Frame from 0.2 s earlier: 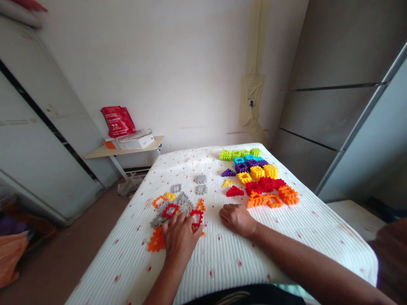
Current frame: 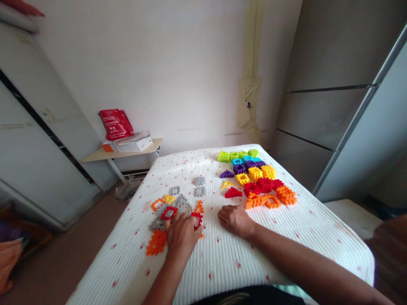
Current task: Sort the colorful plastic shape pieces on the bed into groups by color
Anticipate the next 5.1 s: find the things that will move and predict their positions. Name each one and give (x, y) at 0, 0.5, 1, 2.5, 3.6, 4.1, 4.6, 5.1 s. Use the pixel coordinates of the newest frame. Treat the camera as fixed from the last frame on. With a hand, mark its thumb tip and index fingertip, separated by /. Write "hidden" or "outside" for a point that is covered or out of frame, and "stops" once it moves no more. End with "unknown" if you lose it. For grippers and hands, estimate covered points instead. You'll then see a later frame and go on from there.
red square frame piece: (196, 220) (200, 208) (202, 196) (250, 175) hidden hidden hidden hidden
red square frame piece: (169, 213) (169, 213) (169, 213) (169, 213) (169, 213) (169, 213) (169, 213) (165, 206)
left hand: (198, 225)/(195, 228) (193, 213)/(194, 215) (197, 205)/(198, 205) (205, 210)/(206, 208) (206, 209)/(207, 209) (206, 211)/(209, 215) (167, 217)/(166, 215) (164, 214)/(166, 211)
right hand: (222, 217)/(224, 221) (222, 217)/(224, 221) (221, 210)/(218, 209) (251, 177)/(249, 177) (254, 173)/(254, 176) (223, 218)/(225, 223) (221, 219)/(224, 225) (221, 220)/(225, 223)

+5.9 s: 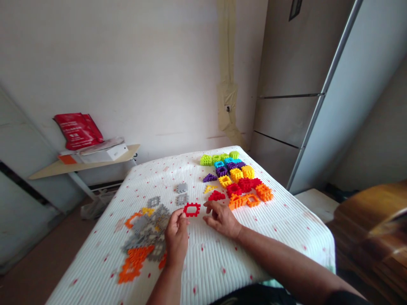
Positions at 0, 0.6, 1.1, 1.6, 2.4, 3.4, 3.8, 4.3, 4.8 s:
red square frame piece: (192, 209) (200, 213) (196, 215) (195, 215) (197, 216) (239, 185) hidden hidden hidden
left hand: (184, 213)/(185, 211) (194, 217)/(194, 224) (190, 214)/(189, 227) (185, 214)/(188, 224) (188, 214)/(190, 227) (187, 215)/(193, 215) (187, 215)/(194, 216) (188, 226)/(194, 224) (115, 256)/(120, 255)
right hand: (207, 218)/(204, 210) (207, 216)/(204, 216) (205, 222)/(200, 222) (204, 221)/(199, 214) (204, 222)/(201, 222) (239, 188)/(236, 187) (239, 182)/(236, 182) (211, 229)/(216, 232) (212, 227)/(216, 234)

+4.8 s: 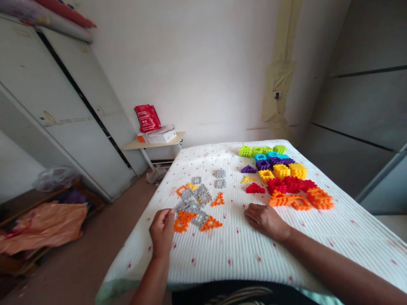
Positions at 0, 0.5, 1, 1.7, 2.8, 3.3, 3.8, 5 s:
orange square frame piece: (182, 190) (182, 190) (182, 190) (182, 190) (182, 190) (182, 190) (180, 191) (249, 201)
left hand: (173, 212)/(175, 212) (178, 216)/(180, 211) (176, 214)/(178, 211) (175, 213)/(175, 209) (170, 206)/(172, 202) (180, 191)/(178, 191) (179, 192)/(176, 192) (244, 193)/(241, 196)
right hand: (248, 215)/(252, 223) (248, 214)/(251, 222) (248, 215)/(251, 222) (248, 215)/(251, 221) (248, 214)/(250, 221) (248, 215)/(250, 221) (248, 214)/(251, 220) (257, 212)/(253, 208)

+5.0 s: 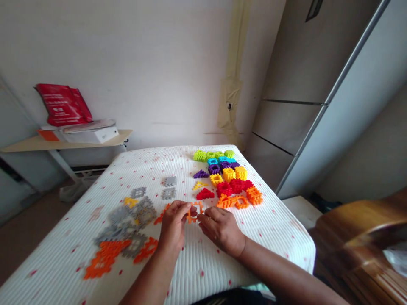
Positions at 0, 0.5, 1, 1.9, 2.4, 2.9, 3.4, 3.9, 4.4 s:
orange square frame piece: (195, 212) (206, 215) (250, 196) hidden hidden hidden hidden hidden hidden
orange triangle piece: (116, 247) (116, 247) (116, 247) (116, 247) (116, 247) (113, 246) (122, 229) (181, 218) (202, 228)
left hand: (191, 204)/(187, 207) (190, 205)/(190, 208) (190, 206)/(188, 208) (189, 208)/(189, 209) (105, 244)/(107, 238) (112, 254)/(110, 236) (122, 235)/(120, 230) (180, 207)/(176, 220) (198, 210)/(198, 226)
right hand: (202, 223)/(198, 219) (215, 223)/(216, 226) (252, 202)/(251, 207) (248, 205)/(244, 205) (209, 242)/(215, 249) (208, 240)/(213, 247) (209, 240)/(213, 245) (211, 217)/(204, 214) (216, 223)/(209, 221)

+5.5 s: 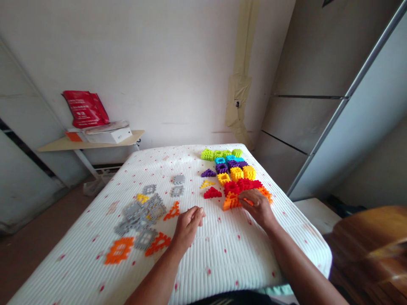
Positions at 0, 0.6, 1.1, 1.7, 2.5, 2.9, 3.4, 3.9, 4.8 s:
orange triangle piece: (173, 212) (173, 212) (177, 209) (201, 210) (231, 199) (231, 200) stops
orange triangle piece: (158, 244) (158, 244) (158, 244) (158, 244) (158, 244) (158, 244) (158, 244) (158, 243) (181, 215)
left hand: (202, 209)/(204, 220) (175, 214)/(176, 212) (174, 214)/(174, 216) (195, 212)/(197, 204) (200, 215)/(200, 202) (200, 215)/(200, 203) (200, 215)/(201, 203) (148, 248)/(157, 245) (181, 215)/(177, 206)
right hand: (241, 199)/(239, 201) (246, 201)/(243, 200) (245, 203)/(242, 203) (233, 213)/(227, 209) (241, 198)/(238, 197) (241, 197)/(238, 197) (241, 198)/(238, 199) (248, 198)/(245, 196) (232, 213)/(227, 212)

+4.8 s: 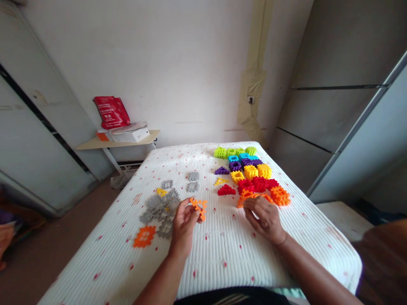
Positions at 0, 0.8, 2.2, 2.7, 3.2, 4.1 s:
orange triangle piece: (198, 208) (220, 211) (246, 197) stops
orange square piece with crossbar: (145, 236) (145, 236) (145, 236) (144, 236) (143, 236) (226, 216)
left hand: (198, 209)/(193, 200) (214, 213)/(210, 213) (209, 209)/(208, 208) (145, 240)/(147, 232) (139, 246)/(140, 238) (217, 225)/(219, 209)
right hand: (248, 210)/(243, 209) (229, 219)/(225, 217) (257, 195)/(253, 193) (265, 197)/(260, 193) (264, 198)/(260, 195) (240, 222)/(232, 217)

